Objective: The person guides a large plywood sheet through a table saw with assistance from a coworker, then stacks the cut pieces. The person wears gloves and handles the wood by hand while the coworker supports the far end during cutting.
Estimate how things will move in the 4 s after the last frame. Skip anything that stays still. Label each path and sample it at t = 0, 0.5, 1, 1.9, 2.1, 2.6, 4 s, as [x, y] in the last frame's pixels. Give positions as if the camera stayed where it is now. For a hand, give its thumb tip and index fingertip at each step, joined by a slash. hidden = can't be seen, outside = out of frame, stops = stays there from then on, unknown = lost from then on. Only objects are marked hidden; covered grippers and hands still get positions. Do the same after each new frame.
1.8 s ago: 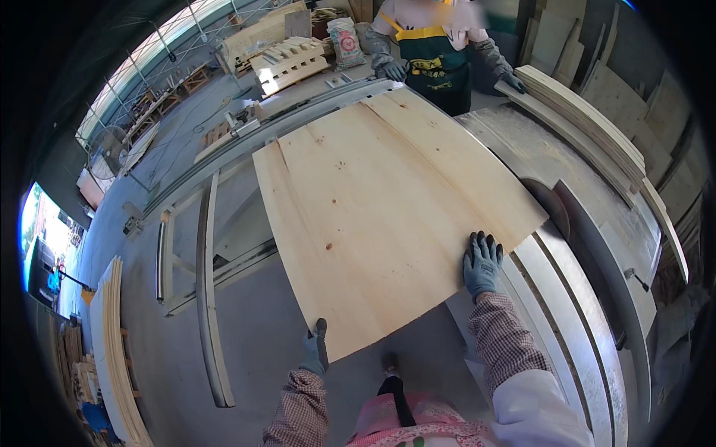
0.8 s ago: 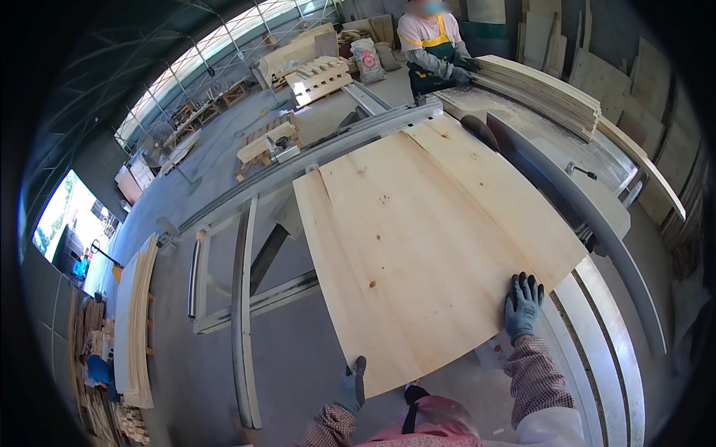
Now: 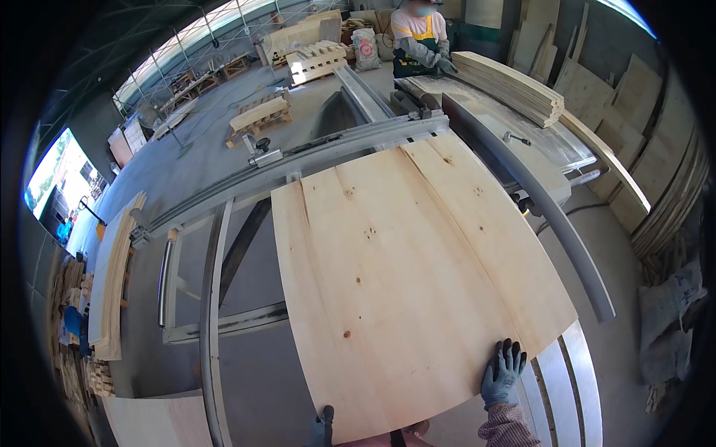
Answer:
large plywood sheet: [412, 279] [422, 267] [438, 261] [429, 253] [431, 255] [425, 260] [427, 265]
left hand: [328, 405]/[325, 401] [327, 397]/[330, 403] [350, 383]/[345, 382] [346, 377]/[340, 377] [351, 372]/[345, 371] [352, 368]/[352, 367] [348, 370]/[350, 366]
right hand: [491, 369]/[501, 345] [493, 361]/[502, 339] [514, 346]/[521, 327] [487, 334]/[497, 316] [489, 331]/[499, 313] [490, 327]/[500, 309] [486, 332]/[499, 312]

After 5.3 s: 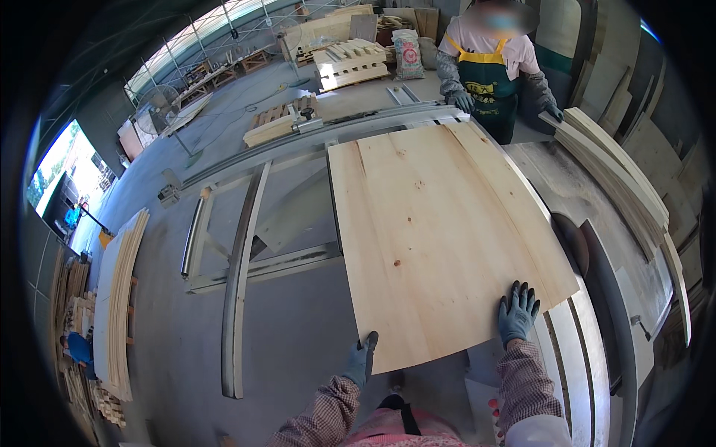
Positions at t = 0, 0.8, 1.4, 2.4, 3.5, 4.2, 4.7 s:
large plywood sheet: [442, 229] [447, 227] [443, 227] [463, 212] stops
metal sliding saw carriage: [289, 201] [298, 197] [303, 192] [308, 186] [316, 185] [306, 188] [306, 190]
left hand: [375, 333]/[374, 337] [378, 334]/[371, 331] [380, 341]/[373, 341] [404, 319]/[398, 326] [414, 303]/[404, 308] [420, 299]/[416, 304] [414, 305]/[410, 310]
right hand: [505, 300]/[520, 283] [506, 300]/[521, 281] [510, 304]/[524, 284] [526, 286]/[539, 267] [515, 276]/[523, 262] stops

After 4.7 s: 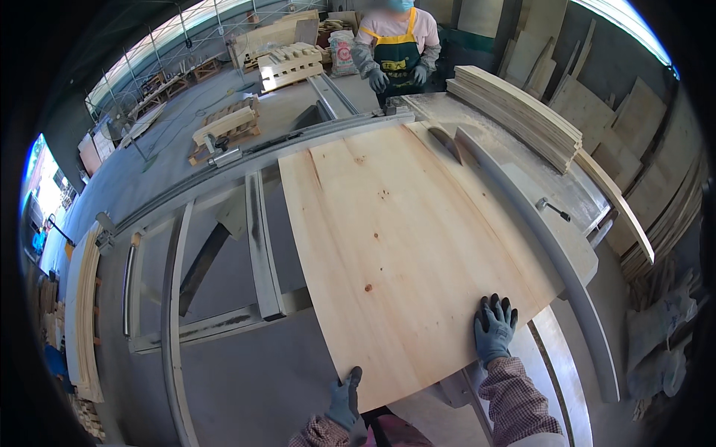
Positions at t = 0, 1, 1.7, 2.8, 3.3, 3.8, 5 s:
large plywood sheet: [407, 248] [408, 254] [411, 264] [402, 277] [401, 278] [401, 273] [415, 251]
metal sliding saw carriage: [218, 248] [224, 253] [224, 265] [211, 261] [214, 252] [218, 245] [218, 244]
left hand: [357, 369]/[355, 370] [346, 371]/[345, 369] [351, 371]/[351, 369] [350, 398]/[346, 397] [355, 403]/[350, 399] [349, 403]/[353, 398] [356, 370]/[360, 372]
right hand: [478, 319]/[486, 300] [471, 323]/[480, 304] [472, 320]/[489, 299] [471, 350]/[489, 329] [470, 352]/[489, 329] [478, 353]/[494, 330] [488, 327]/[502, 307]

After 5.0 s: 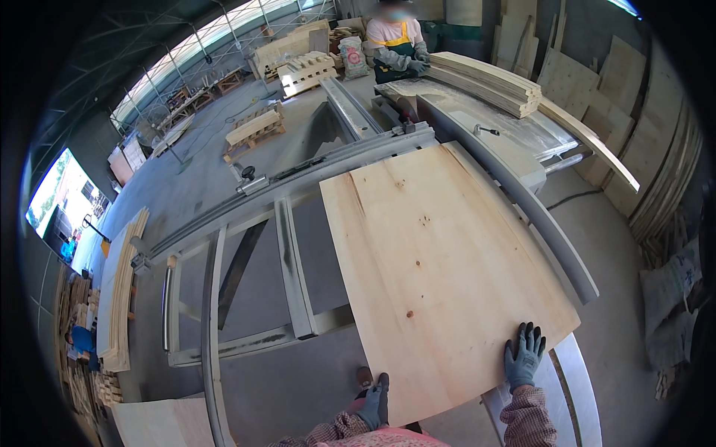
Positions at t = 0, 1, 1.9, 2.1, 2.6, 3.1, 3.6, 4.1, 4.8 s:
large plywood sheet: [442, 270] [450, 259] [447, 259] [445, 264] [447, 269] [446, 278] [445, 293] [438, 327] [444, 355]
metal sliding saw carriage: [252, 272] [253, 276] [249, 278] [250, 279] [254, 285] [254, 295] [257, 301] [244, 314] [251, 342]
left hand: [383, 383]/[388, 384] [388, 365]/[400, 372] [406, 359]/[411, 356] [413, 376]/[413, 368] [408, 379]/[410, 372] [403, 380]/[399, 370] [407, 394]/[405, 386] [405, 425]/[401, 416] [407, 444]/[405, 436]
right hand: [510, 345]/[525, 325] [489, 346]/[496, 328] [495, 333]/[502, 314] [495, 335]/[502, 316] [491, 342]/[499, 321] [487, 343]/[497, 321] [492, 350]/[504, 329] [487, 387]/[500, 366] [491, 405]/[504, 384]

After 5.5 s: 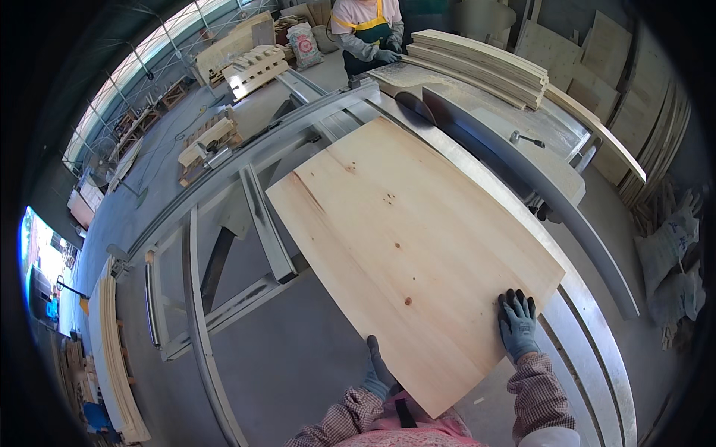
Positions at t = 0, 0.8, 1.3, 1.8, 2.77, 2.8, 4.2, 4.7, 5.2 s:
large plywood sheet: [416, 246] [414, 214] [421, 179] [414, 176] [418, 176] [417, 176] [414, 182] [416, 186] [414, 192]
left hand: [375, 344]/[395, 337] [377, 316]/[391, 317] [385, 265]/[405, 268] [376, 248]/[393, 253] [376, 240]/[383, 246] [377, 239]/[384, 246] [412, 279]/[410, 281] stops
right hand: [501, 318]/[502, 297] [497, 299]/[504, 276] [496, 255]/[501, 238] [484, 248]/[486, 234] [481, 243]/[483, 228] [481, 243]/[483, 228] [476, 244]/[478, 225] stops

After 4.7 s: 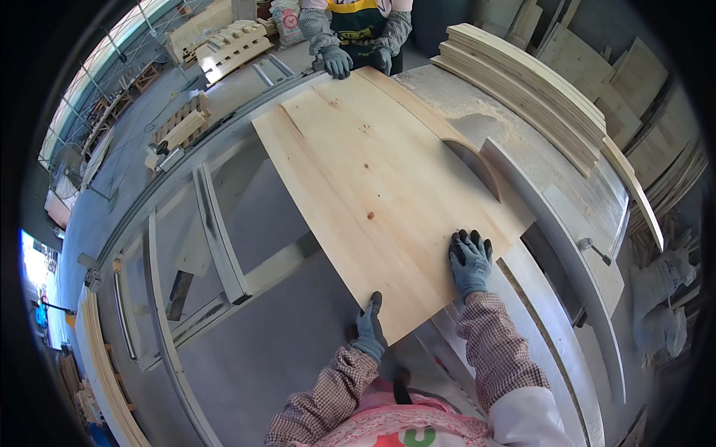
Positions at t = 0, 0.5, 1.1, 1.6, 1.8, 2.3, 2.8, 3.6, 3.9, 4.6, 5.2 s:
large plywood sheet: [388, 188] [385, 196] [385, 232] [386, 234] [387, 231] [386, 222] [379, 216] [394, 175] [397, 162] stops
metal sliding saw carriage: [188, 248] [185, 256] [176, 270] [175, 275] [175, 274] [176, 257] [179, 249] [179, 236] [180, 231] [182, 227] [180, 248]
left hand: [378, 293]/[380, 292] [378, 297]/[379, 293] [387, 339]/[384, 334] [389, 340]/[389, 332] [389, 338]/[388, 333] [367, 339]/[332, 318] [313, 240]/[282, 230] [333, 195]/[303, 184] [337, 178]/[310, 170] [329, 171]/[305, 164] [330, 172]/[307, 164]
right hand: [452, 253]/[455, 235] [449, 253]/[458, 232] [458, 294]/[465, 272] [458, 292]/[466, 269] [460, 291]/[468, 268] [475, 300]/[480, 280] [459, 333]/[471, 311] [472, 290]/[479, 274] [473, 273]/[480, 257] [468, 276]/[479, 256] [460, 263]/[464, 246]

